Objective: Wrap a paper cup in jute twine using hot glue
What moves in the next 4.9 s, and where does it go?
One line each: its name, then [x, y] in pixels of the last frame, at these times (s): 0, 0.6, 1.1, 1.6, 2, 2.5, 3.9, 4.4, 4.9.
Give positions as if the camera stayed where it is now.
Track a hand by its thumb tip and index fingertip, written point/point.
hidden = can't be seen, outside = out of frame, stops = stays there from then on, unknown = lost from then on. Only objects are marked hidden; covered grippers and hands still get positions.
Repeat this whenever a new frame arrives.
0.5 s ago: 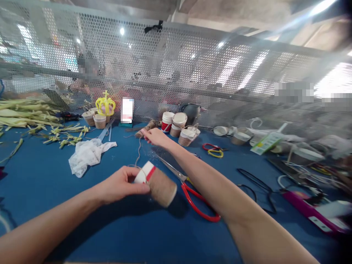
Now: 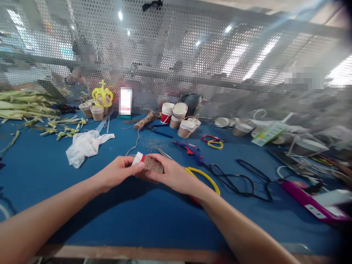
twine-wrapped paper cup: [148, 166] [147, 169] [149, 185] [150, 189] [152, 194] [154, 195] [149, 171] [145, 171] [144, 171]
blue hot glue gun: [191, 150] [191, 150] [191, 150] [191, 150] [191, 150] [191, 150] [188, 145] [178, 169] [177, 174]
left hand: [147, 164]/[147, 169] [141, 178]/[149, 164] [145, 190]/[149, 183] [145, 193]/[151, 185] [150, 198]/[154, 191] [151, 193]/[156, 192] [145, 179]/[149, 172] [141, 179]/[146, 171] [141, 177]/[148, 170]
right hand: [145, 175]/[143, 161] [148, 162]/[143, 163] [147, 162]/[141, 159] [151, 154]/[143, 168] [147, 155]/[143, 163] [149, 149]/[142, 161] [177, 155]/[175, 158] [168, 179]/[176, 186] [167, 183]/[171, 185]

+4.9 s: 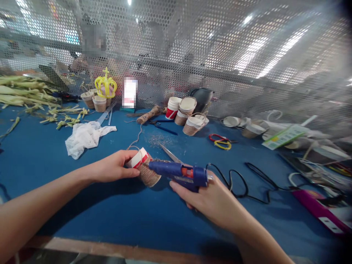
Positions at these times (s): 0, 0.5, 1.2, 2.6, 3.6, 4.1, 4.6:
blue hot glue gun: [183, 175] [184, 173] [187, 172] [188, 172] [180, 178] [188, 169] [188, 168]
right hand: [170, 183]/[174, 185] [173, 181]/[177, 187] [175, 180]/[187, 190] [175, 180]/[190, 191] [170, 185]/[174, 190] [175, 176]/[188, 189] [175, 177]/[187, 188]

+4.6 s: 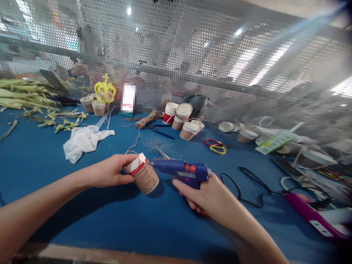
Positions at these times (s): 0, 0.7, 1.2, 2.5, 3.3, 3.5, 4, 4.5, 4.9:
twine-wrapped paper cup: [143, 174] [141, 169] [139, 163] [147, 175] [149, 175] [145, 180] [143, 177] stops
blue hot glue gun: [183, 172] [185, 152] [179, 148] [184, 154] stops
small red and yellow scissors: [216, 146] [216, 146] [216, 146] [216, 146] [216, 146] [216, 146] [220, 145] [205, 156] [229, 152]
left hand: [135, 179]/[144, 172] [135, 173]/[142, 165] [133, 166]/[140, 158] [140, 176]/[146, 160] [140, 179]/[142, 170] [141, 186]/[142, 181] [141, 183]/[146, 179] [142, 184]/[147, 178] [143, 185]/[145, 181]
right hand: [171, 181]/[182, 192] [181, 161]/[184, 164] [179, 149]/[186, 159] [158, 157]/[162, 163] [157, 157]/[158, 165] [151, 157]/[153, 163] [201, 144]/[204, 142] [203, 151]/[204, 150] [228, 135]/[208, 137]

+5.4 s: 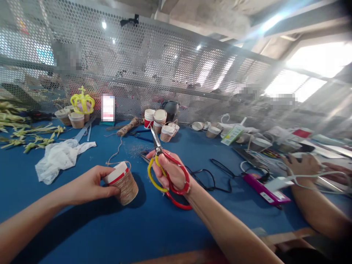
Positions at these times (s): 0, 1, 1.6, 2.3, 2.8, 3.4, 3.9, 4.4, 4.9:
twine-wrapped paper cup: [122, 183] [123, 184] [125, 174] [129, 197] [128, 205] [131, 209] [131, 202] [128, 176] [126, 173]
blue hot glue gun: [149, 153] [149, 153] [149, 153] [149, 153] [149, 153] [149, 153] [149, 153] [149, 153] [158, 142]
small red and yellow scissors: [165, 167] [187, 150] [180, 154] stops
left hand: [123, 190]/[126, 186] [121, 190]/[124, 189] [122, 184]/[126, 177] [124, 205]/[128, 198] [121, 214]/[126, 205] [125, 216]/[131, 209] [126, 210]/[128, 208] [124, 185]/[127, 181] [124, 181]/[126, 176]
right hand: [160, 154]/[148, 157] [182, 146]/[182, 143] [125, 186]/[124, 163] [130, 164]/[121, 167] [128, 170]/[125, 178] [121, 170]/[123, 177] [124, 168]/[116, 180] [167, 150]/[167, 154] [162, 152]/[163, 149]

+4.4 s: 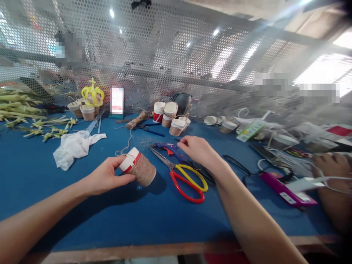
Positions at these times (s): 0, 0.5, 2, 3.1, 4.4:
twine-wrapped paper cup: [139, 167] [137, 165] [133, 160] [134, 160] [136, 160]
blue hot glue gun: [173, 150] [172, 134] [170, 169] [173, 169] [173, 165]
left hand: [136, 176]/[138, 172] [136, 172]/[138, 167] [133, 170]/[138, 162] [132, 171]/[136, 167] [132, 170]/[136, 167]
right hand: [178, 144]/[178, 148] [173, 146]/[174, 142] [162, 172]/[164, 176] [165, 173]/[167, 177] [165, 170]/[168, 175]

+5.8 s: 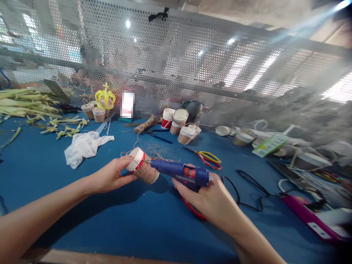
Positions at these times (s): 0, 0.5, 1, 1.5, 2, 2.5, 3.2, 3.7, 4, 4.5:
twine-wrapped paper cup: [143, 166] [142, 166] [140, 165] [143, 166] [144, 166] [140, 160] [141, 163] [145, 184] [142, 178] [144, 177]
blue hot glue gun: [183, 174] [182, 175] [176, 179] [183, 171] [186, 158] [178, 148] [173, 152] [173, 152] hidden hidden
large red and yellow scissors: [192, 205] [192, 205] [192, 205] [192, 205] [192, 205] [192, 205] [187, 194] [184, 200] stops
left hand: [138, 177]/[143, 172] [138, 177]/[143, 171] [139, 175]/[144, 171] [138, 177]/[143, 172] [138, 176]/[141, 174] [135, 170]/[138, 166] [135, 173]/[139, 169] [132, 189]/[140, 187] [135, 186]/[140, 180] [137, 187]/[143, 180]
right hand: [177, 177]/[178, 187] [173, 179]/[177, 186] [169, 185]/[170, 189] [177, 174]/[175, 184] [175, 165]/[180, 174] [175, 147]/[177, 155] [166, 170]/[164, 166] [129, 173]/[136, 172] [138, 157]/[140, 161] [150, 154]/[153, 158]

